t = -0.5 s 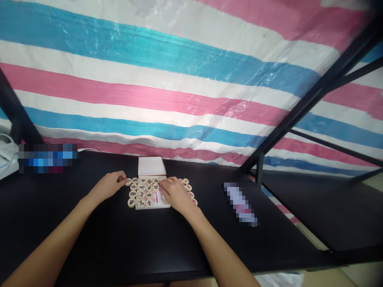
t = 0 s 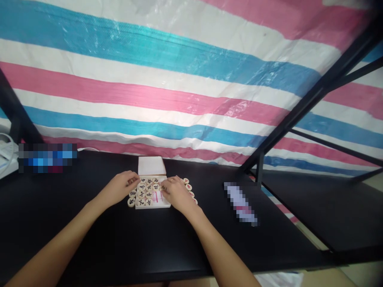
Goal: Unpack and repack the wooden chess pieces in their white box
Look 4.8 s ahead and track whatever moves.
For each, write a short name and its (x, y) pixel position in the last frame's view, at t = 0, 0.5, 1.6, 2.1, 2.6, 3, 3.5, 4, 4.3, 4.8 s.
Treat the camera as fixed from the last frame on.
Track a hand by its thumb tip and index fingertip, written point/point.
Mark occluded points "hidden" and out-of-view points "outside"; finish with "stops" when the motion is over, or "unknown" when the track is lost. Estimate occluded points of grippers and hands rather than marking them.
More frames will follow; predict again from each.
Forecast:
round wooden chess piece, black character: (156, 187) (146, 189) hidden hidden (126, 187) stops
round wooden chess piece, black character: (148, 194) hidden (149, 191) (130, 180) (125, 196) stops
round wooden chess piece, black character: hidden hidden hidden hidden hidden (153, 193) (152, 193) (150, 193) (142, 198) (120, 206)
left hand: (140, 180)/(139, 184) (144, 188)/(140, 188) (147, 191)/(145, 194) (132, 192)/(134, 186) (123, 195)/(119, 196) (127, 195)/(117, 199) (126, 205)/(116, 205) (135, 204)/(125, 210) (145, 203)/(145, 202) (119, 208)/(119, 210)
right hand: (163, 189)/(159, 186) (151, 195)/(148, 188) (152, 197)/(150, 193) (150, 196)/(147, 192) (155, 197)/(150, 199) (156, 198)/(153, 197) (154, 197)/(152, 193) (150, 199)/(146, 192) (144, 205)/(141, 198) (152, 197)/(148, 196)

